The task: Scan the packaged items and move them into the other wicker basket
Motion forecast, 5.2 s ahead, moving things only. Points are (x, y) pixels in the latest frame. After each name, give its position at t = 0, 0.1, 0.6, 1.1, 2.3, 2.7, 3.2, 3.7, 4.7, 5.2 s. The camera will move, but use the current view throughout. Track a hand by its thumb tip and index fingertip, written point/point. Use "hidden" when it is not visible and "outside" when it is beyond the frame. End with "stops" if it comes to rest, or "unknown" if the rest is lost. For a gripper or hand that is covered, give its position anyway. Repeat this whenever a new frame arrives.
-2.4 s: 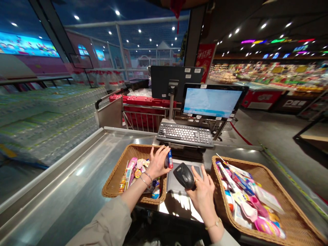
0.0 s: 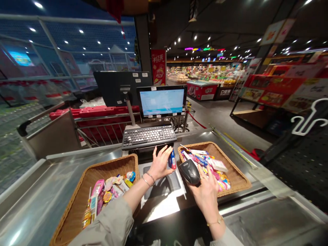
black handheld barcode scanner: (190, 172) (192, 172) (205, 173) (218, 175) (223, 175) (202, 166) (171, 165) (157, 171) (156, 174) (158, 174)
blue and red flat packet: (172, 160) (174, 160) (184, 160) (195, 163) (201, 160) (218, 165) stops
left hand: (173, 168)/(173, 149) (176, 168)/(176, 149) (187, 168)/(188, 148) (196, 170)/(200, 152) (199, 166)/(201, 151) (179, 165)/(178, 149) (147, 174)/(143, 160) (120, 188)/(117, 174) (105, 193)/(110, 194) (108, 190)/(110, 192)
right hand: (192, 179)/(196, 169) (194, 179)/(199, 169) (204, 179)/(211, 169) (217, 181)/(225, 174) (222, 180)/(228, 175) (202, 171)/(208, 164) (173, 172)/(175, 163) (160, 178)/(161, 173) (158, 182)/(160, 177) (159, 182)/(162, 179)

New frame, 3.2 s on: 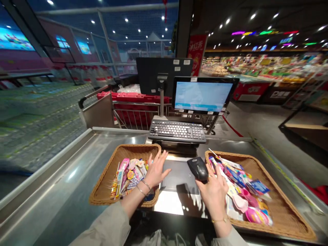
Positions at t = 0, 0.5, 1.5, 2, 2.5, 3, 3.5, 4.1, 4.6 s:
black handheld barcode scanner: (198, 169) (181, 169) (179, 172) (180, 172) (180, 172) (182, 174) (186, 173) (190, 173) (194, 173)
round orange lollipop: (131, 175) hidden hidden hidden (135, 168) (139, 163) (162, 158) (178, 154) (184, 152)
left hand: (170, 169)/(168, 153) (142, 172)/(141, 159) (129, 171)/(133, 173) (131, 169)/(133, 171) (133, 168)/(130, 168) (141, 161)/(140, 163) (157, 161)/(156, 162) (175, 159)/(174, 161) (182, 158)/(180, 160)
right hand: (200, 177)/(203, 168) (183, 177)/(184, 172) (180, 180)/(182, 176) (181, 181)/(184, 178) (181, 182)/(183, 178) (184, 183)/(186, 175) (188, 183)/(190, 175) (193, 184)/(194, 175) (196, 185)/(197, 177)

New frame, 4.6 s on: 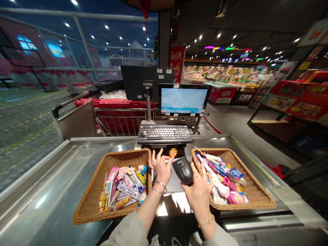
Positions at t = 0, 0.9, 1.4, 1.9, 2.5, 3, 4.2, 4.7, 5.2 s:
black handheld barcode scanner: (183, 170) (185, 170) (184, 171) (191, 170) (216, 172) (240, 178) (250, 180) (218, 166) (192, 164)
round orange lollipop: (173, 152) (176, 152) (175, 152) (181, 150) (199, 152) (215, 159) hidden hidden hidden
left hand: (172, 158)/(170, 161) (174, 158)/(174, 160) (174, 157)/(173, 160) (179, 156)/(179, 158) (197, 158)/(195, 160) (211, 164)/(210, 166) (222, 174)/(221, 170) (196, 166)/(194, 159) (172, 167)/(170, 160)
right hand: (186, 180)/(186, 173) (188, 180)/(188, 172) (188, 181)/(186, 172) (194, 179)/(194, 173) (214, 177)/(223, 171) (236, 184)/(245, 178) (247, 184)/(255, 181) (216, 171)/(224, 166) (191, 170)/(196, 163)

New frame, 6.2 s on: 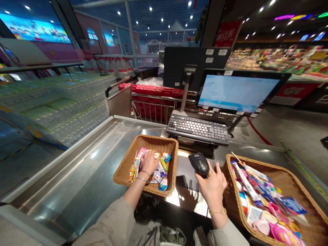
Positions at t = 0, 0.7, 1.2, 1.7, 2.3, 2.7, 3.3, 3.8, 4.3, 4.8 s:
black handheld barcode scanner: (199, 165) (201, 162) (202, 161) (202, 161) (203, 162) (203, 162) (204, 163) (205, 166) (204, 167) (206, 169)
pink oblong candy package: (140, 156) (143, 150) (143, 152) (145, 152) (152, 146) (154, 147) (162, 153) (170, 149) (182, 150) (191, 150)
left hand: (159, 157)/(157, 152) (146, 154)/(142, 152) (142, 153)/(141, 153) (144, 154)/(143, 154) (154, 149)/(152, 149) (156, 148)/(154, 150) (163, 155)/(163, 151) (168, 152)/(170, 147) (176, 152)/(181, 147) (186, 152)/(190, 149)
right hand: (199, 172)/(205, 164) (200, 169)/(205, 163) (202, 167)/(208, 161) (202, 167)/(206, 162) (202, 168)/(208, 162) (203, 169)/(207, 163) (203, 171)/(210, 163) (204, 175)/(210, 167) (205, 177)/(209, 166) (209, 179)/(209, 172)

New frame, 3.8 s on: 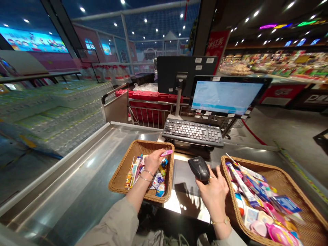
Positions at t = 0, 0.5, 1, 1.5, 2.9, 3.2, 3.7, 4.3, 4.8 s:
black handheld barcode scanner: (199, 169) (198, 170) (201, 171) (208, 175) (214, 177) (223, 180) (246, 188) (275, 200) (310, 221)
pink oblong candy package: (166, 153) (177, 154) (185, 154) (195, 154) (201, 154) (207, 155) (223, 161) (238, 169) (249, 181)
left hand: (164, 156)/(166, 151) (171, 156)/(176, 151) (180, 156)/(185, 152) (189, 156)/(194, 153) (198, 156)/(203, 153) (205, 157)/(209, 155) (222, 162)/(226, 160) (241, 170)/(245, 167) (253, 182)/(262, 179)
right hand: (199, 178)/(204, 169) (200, 179)/(204, 169) (204, 182)/(204, 175) (211, 186)/(210, 179) (218, 189)/(217, 179) (226, 192)/(225, 183) (244, 195)/(252, 189) (272, 208)/(283, 204) (304, 227)/(312, 225)

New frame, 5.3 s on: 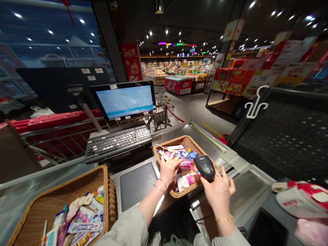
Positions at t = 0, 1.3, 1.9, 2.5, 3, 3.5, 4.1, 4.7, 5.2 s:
black handheld barcode scanner: (205, 167) (187, 163) (150, 167) (130, 177) (123, 179) (122, 178) (121, 178) (124, 178) (130, 177)
pink oblong candy package: (186, 163) (201, 166) stops
left hand: (178, 165)/(184, 161) (168, 164)/(169, 156) (130, 176)/(129, 166) (99, 195)/(98, 184) (79, 210)/(79, 200) (57, 229)/(61, 219) outside outside outside
right hand: (203, 174)/(207, 170) (183, 169)/(189, 166) (149, 175)/(154, 169) (129, 185)/(135, 178) (122, 188)/(127, 183) (120, 186)/(126, 183) (120, 186)/(126, 183) (123, 185)/(129, 181) (129, 185)/(134, 180)

